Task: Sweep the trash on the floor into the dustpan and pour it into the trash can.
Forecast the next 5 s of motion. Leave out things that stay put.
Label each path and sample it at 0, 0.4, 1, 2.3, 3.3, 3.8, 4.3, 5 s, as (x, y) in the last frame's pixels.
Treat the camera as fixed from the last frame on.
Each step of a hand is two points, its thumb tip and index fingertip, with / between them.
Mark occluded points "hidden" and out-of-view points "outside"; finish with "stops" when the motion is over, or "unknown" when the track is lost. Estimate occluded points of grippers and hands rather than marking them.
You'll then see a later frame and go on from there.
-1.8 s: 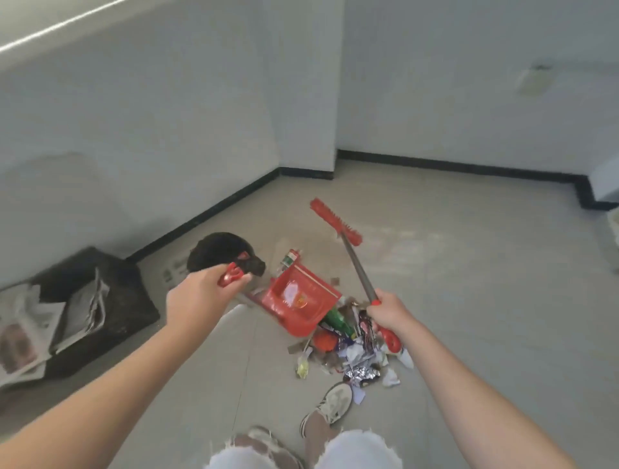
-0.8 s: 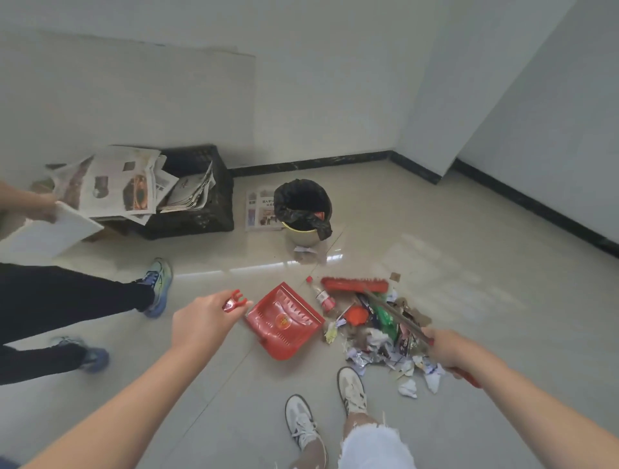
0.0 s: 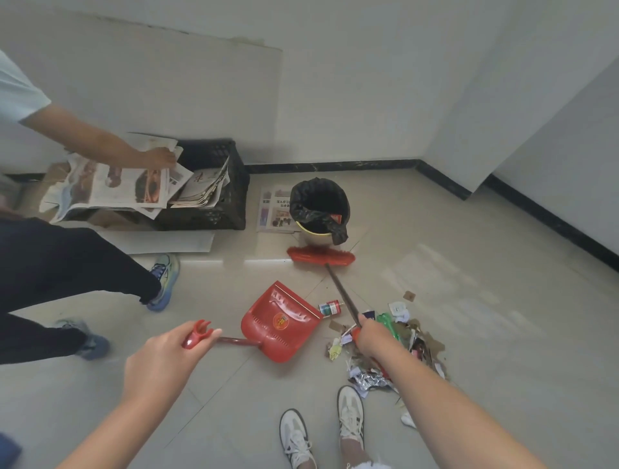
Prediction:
red long-handled dustpan: (280, 322) (283, 328) (282, 315) (290, 330) (290, 352) (297, 355) (314, 344) (371, 384)
red broom with metal handle: (321, 256) (347, 288) (337, 275) (392, 289) (422, 325) (479, 362) (464, 398) (407, 367)
green plastic bottle: (389, 327) (389, 327) (389, 327) (389, 327) (389, 327) (389, 327) (389, 327) (390, 346)
pile of paper scraps: (399, 363) (399, 363) (399, 363) (399, 363) (399, 363) (399, 363) (399, 363) (397, 401)
left hand: (220, 327)/(207, 330) (225, 322)/(212, 324) (223, 310)/(207, 319) (233, 328)/(216, 329) (243, 350)/(227, 342) (277, 339)/(259, 325) (310, 330)/(293, 310) (394, 365)/(373, 354)
right hand: (371, 334)/(361, 316) (454, 355)/(426, 341) (445, 369)/(418, 344) (540, 409)/(507, 370) outside/(514, 432) outside/(543, 464) outside outside/(407, 448)

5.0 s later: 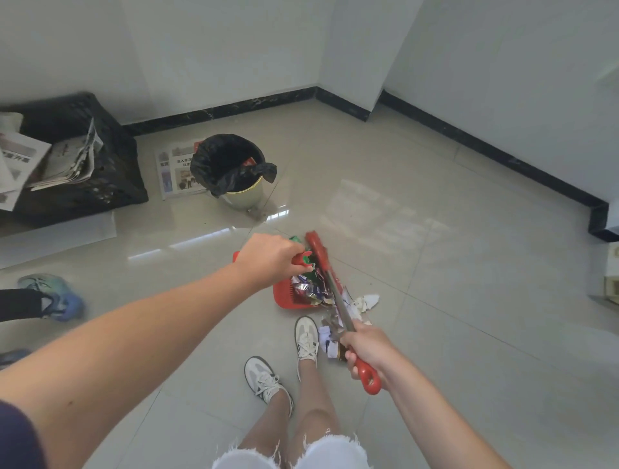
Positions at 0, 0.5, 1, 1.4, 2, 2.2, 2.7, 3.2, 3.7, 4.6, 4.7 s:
red long-handled dustpan: (291, 288) (280, 293) (255, 298) (216, 340) (280, 340) (290, 306) (237, 196) (214, 161) (199, 136) (211, 144) (214, 143)
red broom with metal handle: (324, 264) (361, 266) (331, 288) (335, 277) (353, 277) (360, 281) (332, 272) (299, 268) (283, 268) stops
green plastic bottle: (300, 248) (286, 267) (263, 272) (242, 288) (271, 244) (271, 212) (234, 169) (228, 175) (214, 182) (250, 187) (250, 187)
clear bottle with red label: (255, 256) (255, 256) hidden hidden hidden hidden hidden hidden (210, 135) (218, 167) (221, 166)
black and red wrapper: (351, 275) (351, 275) (310, 262) (326, 239) stops
purple snack wrapper: hidden hidden (278, 310) (246, 350) (319, 333) (331, 287) (257, 155) (203, 135) (152, 121) hidden hidden
left hand: (309, 264)/(287, 260) (261, 286)/(244, 280) (203, 304)/(193, 295) (169, 315)/(158, 295) (84, 292)/(44, 312) (58, 270)/(43, 293) outside outside/(35, 241) (6, 262)/(12, 284) (134, 328)/(135, 338) (137, 326)/(138, 336)
right hand: (351, 345)/(337, 331) (399, 364)/(386, 342) (389, 356)/(383, 344) (405, 343)/(400, 333) (418, 312)/(427, 313) (416, 305)/(421, 307) (402, 298)/(409, 298) (391, 298)/(393, 295) (377, 298)/(374, 296) (378, 304)/(371, 292) (378, 305)/(372, 291)

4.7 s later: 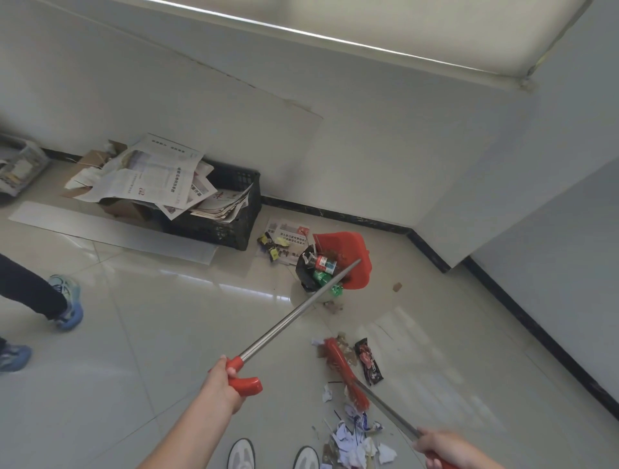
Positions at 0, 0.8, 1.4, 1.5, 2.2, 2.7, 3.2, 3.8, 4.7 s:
red long-handled dustpan: (343, 259) (365, 241) (400, 254) (416, 265) (281, 427) (224, 343) (214, 251) (230, 209) (183, 263)
red broom with metal handle: (346, 373) (343, 383) (368, 385) (375, 384) (364, 380) (269, 301) (252, 205) (271, 168) (248, 220)
yellow and black wrapper: (272, 246) (272, 246) (272, 246) (272, 246) (272, 246) (272, 246) (272, 246) (272, 246) (234, 271)
left hand: (226, 356)/(227, 364) (246, 369)/(248, 383) (168, 326)/(168, 354) (139, 314)/(137, 347) (271, 352)/(231, 364) (210, 291)/(183, 304) (209, 228)/(193, 235) (219, 197)/(196, 202) (183, 235)/(155, 240)
right hand: (418, 459)/(414, 442) outside/(417, 462) outside/(435, 463) outside/(444, 463) (431, 444)/(422, 437) (334, 358)/(328, 342) (286, 240)/(287, 241) (291, 206)/(292, 207) (289, 264)/(285, 266)

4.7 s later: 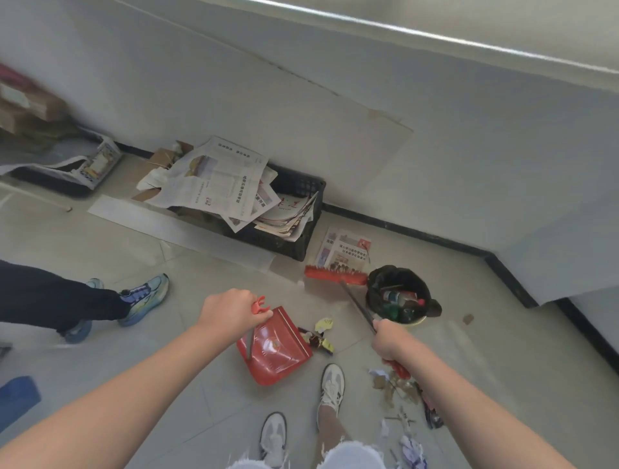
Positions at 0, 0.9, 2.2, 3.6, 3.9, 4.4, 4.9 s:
red long-handled dustpan: (275, 345) (331, 435) (470, 434) (353, 440) (359, 452) outside outside
red broom with metal handle: (337, 276) (412, 438) (531, 363) outside outside outside outside
yellow and black wrapper: (319, 337) outside (347, 429) stops
black and red wrapper: (431, 412) (431, 412) (431, 412) (431, 412) (431, 412) outside outside
pile of paper scraps: (411, 451) (411, 451) (411, 451) (411, 451) (411, 451) outside outside
left hand: (273, 306)/(244, 315) (327, 413)/(299, 408) (450, 413)/(414, 399) (355, 424)/(342, 397) (372, 437)/(356, 412) outside outside
right hand: (387, 343)/(377, 338) outside (568, 468)/(562, 465) outside outside outside outside

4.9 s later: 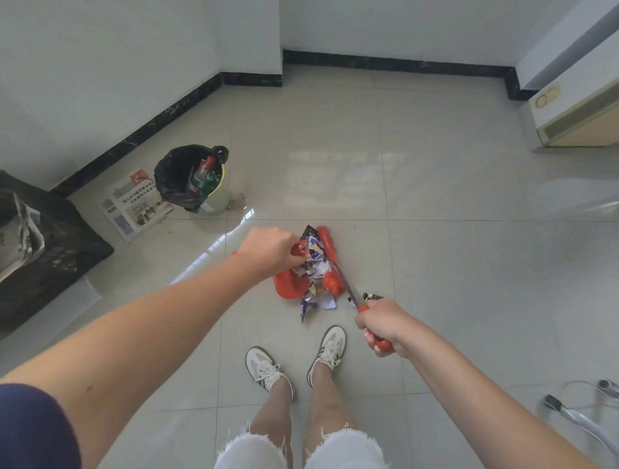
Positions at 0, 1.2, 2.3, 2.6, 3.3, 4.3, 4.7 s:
red long-handled dustpan: (294, 275) (291, 261) (162, 154) (139, 151) (155, 138) (165, 137) (173, 143)
red broom with metal handle: (332, 257) (354, 237) (282, 243) (271, 230) (262, 223) (214, 181) (237, 197)
crumpled orange wrapper: (332, 281) (342, 254) (301, 227) (294, 222) (289, 220) (277, 207) (271, 201)
black and red wrapper: (309, 241) (286, 232) (115, 138) hidden hidden hidden hidden
pile of paper scraps: (318, 269) (305, 244) (232, 144) (193, 158) (176, 155) (182, 164) (182, 167)
left hand: (306, 253)/(284, 253) (242, 226)/(212, 243) outside outside outside/(8, 330) (126, 350)/(152, 344) (133, 354)/(161, 346)
right hand: (366, 325)/(360, 315) (436, 296)/(426, 282) (369, 262)/(367, 259) (362, 239)/(355, 236) (344, 222)/(337, 220) (307, 192)/(296, 185) (326, 208)/(318, 203)

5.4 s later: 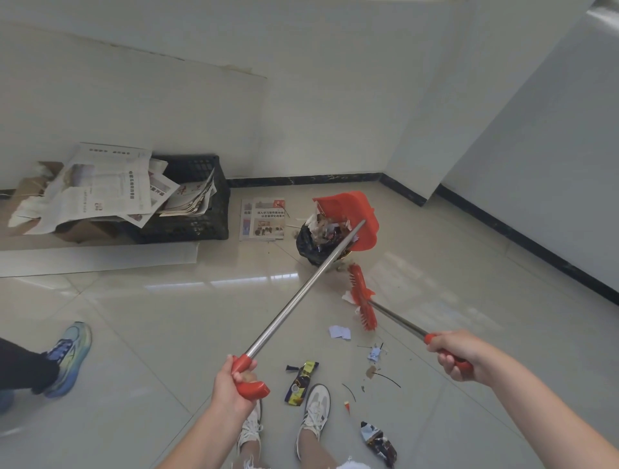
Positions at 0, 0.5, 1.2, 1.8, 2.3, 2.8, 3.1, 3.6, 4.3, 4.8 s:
red long-handled dustpan: (348, 219) (339, 196) (329, 191) (327, 180) (363, 247) (291, 384) (271, 341) (239, 269) (226, 208) (282, 163)
red broom with metal handle: (363, 297) (362, 296) (352, 305) (359, 300) (394, 298) (378, 326) (340, 327) (263, 233) (283, 129) (330, 144)
crumpled orange wrapper: (363, 295) (363, 296) (349, 306) (361, 295) stops
left hand: (232, 357)/(253, 364) (239, 362)/(260, 366) (214, 368)/(236, 376) (178, 353)/(201, 368) (99, 253)/(108, 285) (250, 324)/(211, 336) (242, 312)/(216, 316) (219, 259)/(206, 263) (216, 193)/(202, 201) (286, 161)/(271, 167)
right hand: (432, 352)/(426, 343) (434, 348)/(427, 338) (421, 368)/(417, 356) (435, 372)/(431, 362) (502, 376)/(507, 375) (520, 450)/(496, 416) (464, 390)/(443, 372) (340, 270)/(338, 266) (328, 164)/(324, 161) (364, 162)/(362, 162)

